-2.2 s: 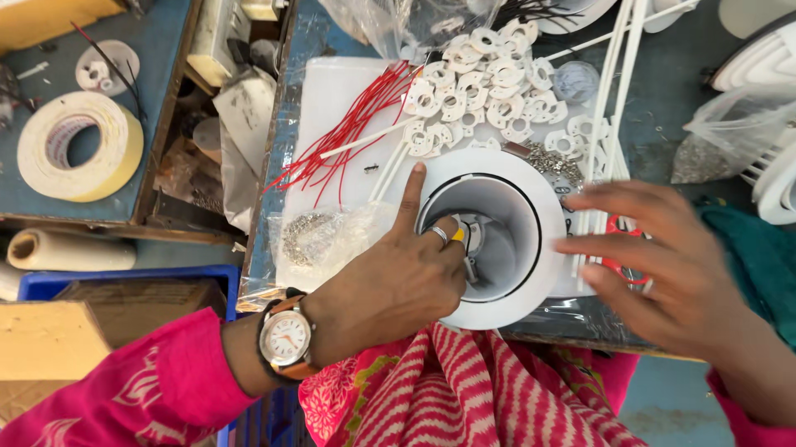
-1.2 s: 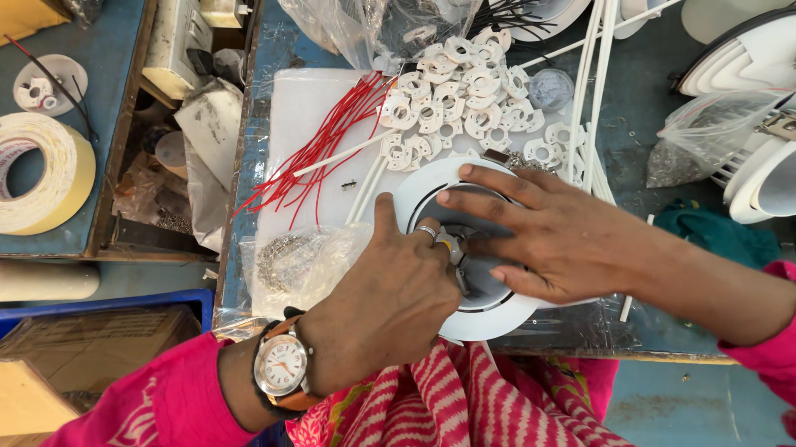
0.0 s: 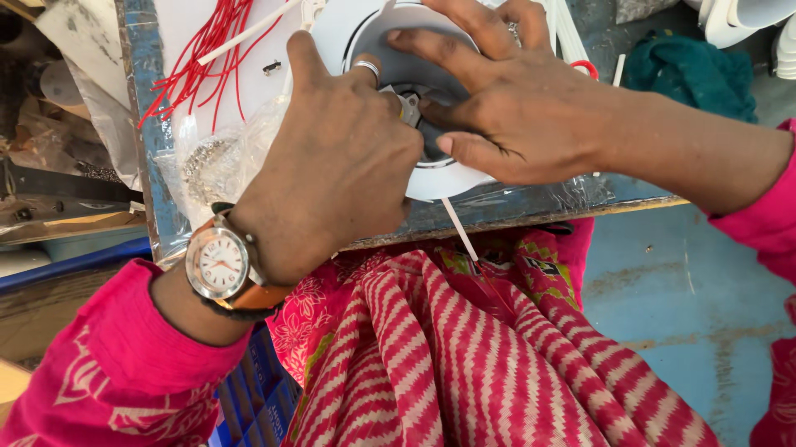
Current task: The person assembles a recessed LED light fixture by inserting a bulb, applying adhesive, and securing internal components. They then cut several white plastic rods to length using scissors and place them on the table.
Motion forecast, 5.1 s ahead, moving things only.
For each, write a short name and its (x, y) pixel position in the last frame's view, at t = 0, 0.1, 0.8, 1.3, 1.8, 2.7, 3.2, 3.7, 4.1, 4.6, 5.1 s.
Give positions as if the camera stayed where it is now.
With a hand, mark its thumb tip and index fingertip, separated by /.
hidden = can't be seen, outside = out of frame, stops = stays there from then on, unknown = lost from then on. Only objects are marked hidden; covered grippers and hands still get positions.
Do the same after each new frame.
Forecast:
white round LED light fixture: (410, 93) (409, 95) (404, 99) (432, 127) (420, 97) stops
bundle of long white plastic rods: (553, 19) (553, 19) (553, 19) (553, 19) (553, 19) (553, 19) outside outside outside outside outside
short white plastic rod: hidden hidden hidden hidden hidden hidden (572, 39) (618, 78) (583, 99) (580, 108) (575, 117)
left hand: (381, 181)/(370, 162) (381, 179)/(372, 164) (384, 196)/(372, 170) (395, 189)/(382, 186) (422, 164)/(391, 86) (550, 83)/(538, 22) (503, 50)/(479, 61) (543, 51)/(560, 51) (568, 69)/(587, 68) (571, 70)/(583, 59) (575, 87)/(586, 76)
right hand: (445, 150)/(424, 117) (447, 156)/(425, 122) (452, 155)/(430, 135) (551, 175)/(538, 161) (611, 2)/(612, 8) (545, 25)/outside (573, 41)/(581, 4) (622, 61)/(619, 17) (595, 89)/(609, 13) (572, 205)/(562, 151) (557, 205)/(545, 161)

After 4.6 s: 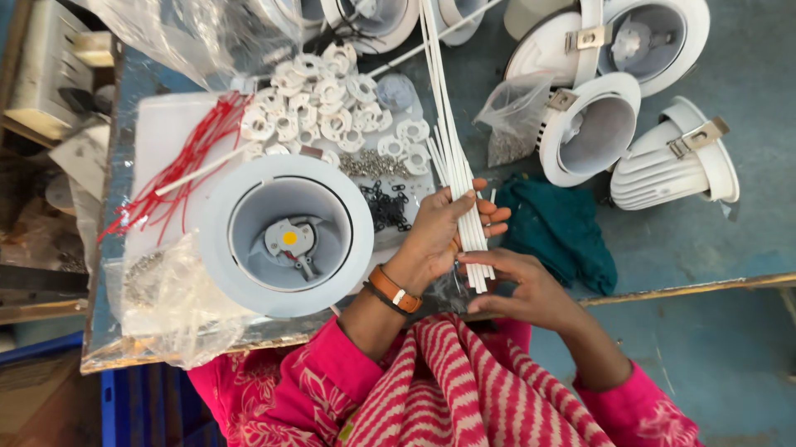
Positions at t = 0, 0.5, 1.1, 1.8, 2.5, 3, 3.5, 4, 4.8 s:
red-handled scissors: (440, 227) (440, 227) (440, 227) (440, 227) (440, 227) (440, 227) (440, 227) (449, 228) (575, 265)
bundle of long white plastic rods: (444, 112) (443, 123) (443, 117) (450, 133) (449, 141) (444, 129) (433, 139) (433, 154) (403, 204)
short white plastic rod: (479, 223) (474, 231) (471, 228) (477, 236) (476, 241) (472, 256) (446, 260) (427, 292) (386, 358)
left hand: (471, 193)/(482, 184) (469, 208)/(482, 199) (469, 215)/(483, 205) (476, 226)/(488, 216) (475, 233)/(488, 223) (468, 228)/(488, 230) (446, 234)/(460, 242) (436, 265)/(450, 276) (394, 339)/(410, 358)
right hand: (476, 307)/(464, 259) (466, 307)/(454, 266) (468, 302)/(455, 268) (464, 305)/(458, 277) (465, 318)/(457, 286) (461, 326)/(453, 299) (523, 271)/(515, 253) (468, 242)/(456, 212) (592, 308)/(582, 286)

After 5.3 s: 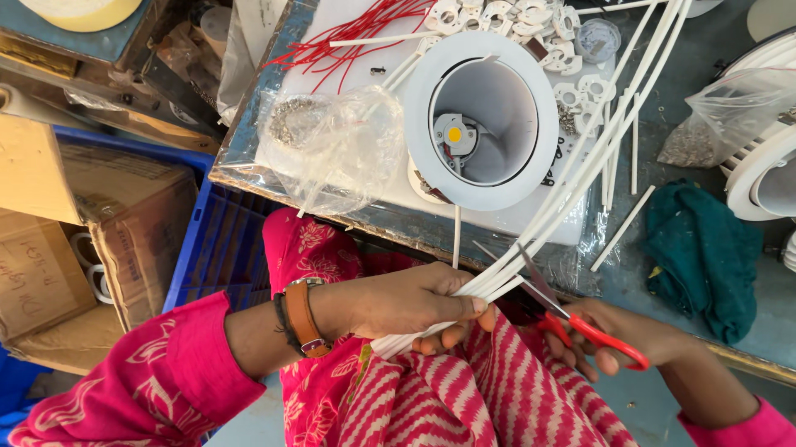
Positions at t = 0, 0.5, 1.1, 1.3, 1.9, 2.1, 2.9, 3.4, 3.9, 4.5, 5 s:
red-handled scissors: (562, 313) (549, 310) (530, 314) (528, 313) (522, 309) (513, 304) (499, 304) (496, 306) (492, 305) (489, 304) (620, 315)
bundle of long white plastic rods: (595, 161) (592, 157) (598, 163) (600, 162) (608, 152) (617, 142) (588, 132) (586, 123) (587, 113) (598, 105) (655, 39)
short white plastic rod: (460, 314) (464, 317) (463, 322) (461, 319) (458, 316) (448, 309) (435, 307) (434, 312) (432, 309) (432, 305) hidden
bunch of short white rod pieces: hidden hidden hidden hidden hidden hidden hidden hidden hidden (434, 299) (581, 214)
left hand: (482, 309)/(480, 330) (482, 315)/(480, 337) (481, 318)/(477, 342) (478, 314)/(476, 338) (478, 311)/(472, 335) (470, 305)/(463, 330) (457, 305)/(447, 329) (454, 310)/(445, 337) (452, 309)/(444, 334) (452, 302)/(441, 325) (587, 190)/(590, 211)
right hand: (617, 362)/(565, 358) (595, 362)/(553, 353) (568, 376)/(542, 357) (561, 375)/(542, 358) (549, 369)/(541, 357) (535, 367)/(524, 350) (519, 373)/(507, 348) (513, 378)/(492, 346) (498, 375)/(508, 346) (492, 361)/(499, 350) (614, 365)/(542, 331)

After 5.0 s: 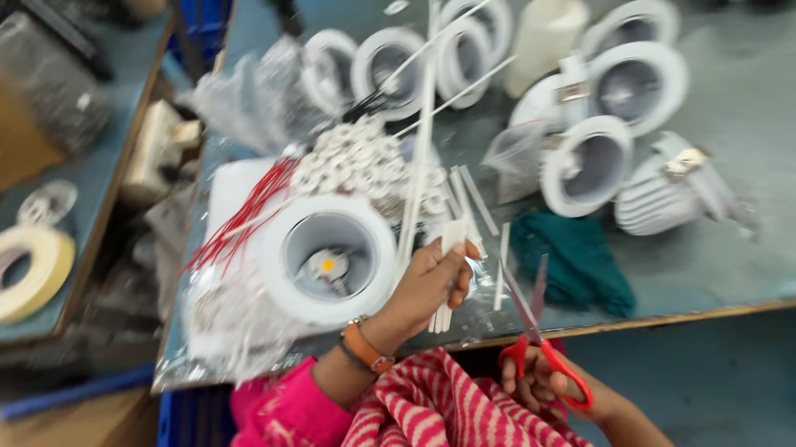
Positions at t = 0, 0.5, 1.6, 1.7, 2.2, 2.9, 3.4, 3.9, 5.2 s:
red-handled scissors: (536, 335) (602, 329) (557, 238) (555, 237) (541, 242) stops
bundle of long white plastic rods: (423, 137) (423, 137) (423, 137) (423, 137) (419, 156) (438, 197) (448, 202) (452, 192) (449, 209)
bunch of short white rod pieces: (448, 276) (468, 221) (475, 216) stops
left hand: (461, 249)/(475, 262) (467, 199)/(477, 200) (359, 348)/(358, 352) (360, 351)/(360, 352) (424, 304)/(415, 282) (420, 295)/(434, 284) (462, 304)/(475, 301) (459, 274)/(476, 282) (466, 280)/(484, 278)
right hand: (566, 380)/(511, 378) (608, 368)/(543, 352) (567, 288)/(597, 264) (578, 271)/(600, 254) (487, 303)/(484, 287) (454, 337)/(453, 303) (480, 345)/(477, 319) (464, 342)/(461, 318) (474, 375)/(470, 347)

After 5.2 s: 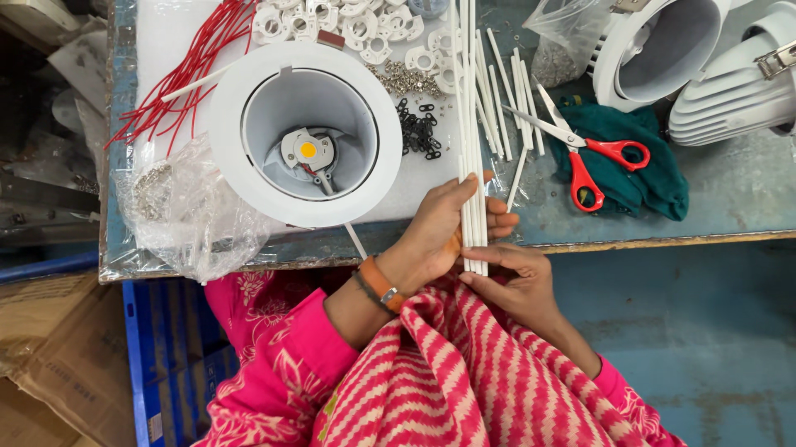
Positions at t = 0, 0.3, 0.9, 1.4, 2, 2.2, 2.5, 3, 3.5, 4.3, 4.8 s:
bundle of long white plastic rods: (468, 87) (466, 87) (469, 87) (477, 85) (484, 99) (482, 97) (479, 98) (477, 98) (475, 102) (472, 104) (469, 108)
left hand: (471, 179)/(490, 178) (474, 198)/(488, 184) (479, 198)/(492, 187) (481, 191)/(499, 190) (486, 192)/(508, 194) (484, 192)/(506, 196) (482, 193)/(503, 194) (481, 194)/(500, 191) (479, 200)/(496, 196) (477, 210)/(493, 204) (472, 193)/(494, 195)
right hand: (465, 279)/(464, 251) (475, 281)/(470, 249) (470, 287)/(465, 254) (466, 277)/(463, 250) (466, 280)/(465, 258) (463, 279)/(463, 257) (473, 289)/(469, 259) (474, 282)/(466, 255) (464, 283)/(463, 251) (464, 296)/(460, 262) (456, 296)/(451, 271)

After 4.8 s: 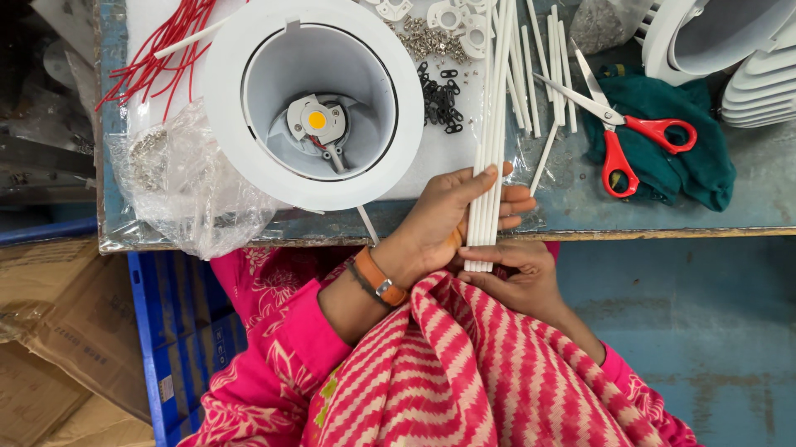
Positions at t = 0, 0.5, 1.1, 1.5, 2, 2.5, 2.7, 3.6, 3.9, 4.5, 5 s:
red-handled scissors: (613, 118) (613, 118) (613, 118) (613, 118) (613, 118) (635, 120) (660, 106) (550, 271) (483, 266) (468, 282) (456, 284)
bundle of long white plastic rods: (495, 75) (502, 77) (503, 86) (497, 66) (484, 84) (491, 75) (480, 68) (467, 94) (458, 99) (450, 126) (442, 135)
left hand: (491, 170)/(514, 172) (498, 170)/(519, 188) (497, 175)/(517, 195) (488, 168)/(518, 182) (478, 177)/(493, 200) (468, 195)/(480, 221) (451, 199)/(461, 224) (429, 260)/(437, 290) (420, 271)/(425, 301) (401, 282)/(407, 312) (391, 282)/(397, 312)
right hand: (467, 276)/(464, 251) (472, 277)/(470, 255) (469, 283)/(467, 263) (464, 282)/(458, 265) (584, 205)/(595, 185) (670, 162)/(712, 112) (722, 140)/(753, 123) (610, 301)/(590, 308) (528, 299)/(541, 305) (500, 327)/(538, 320) (481, 331)/(536, 328)

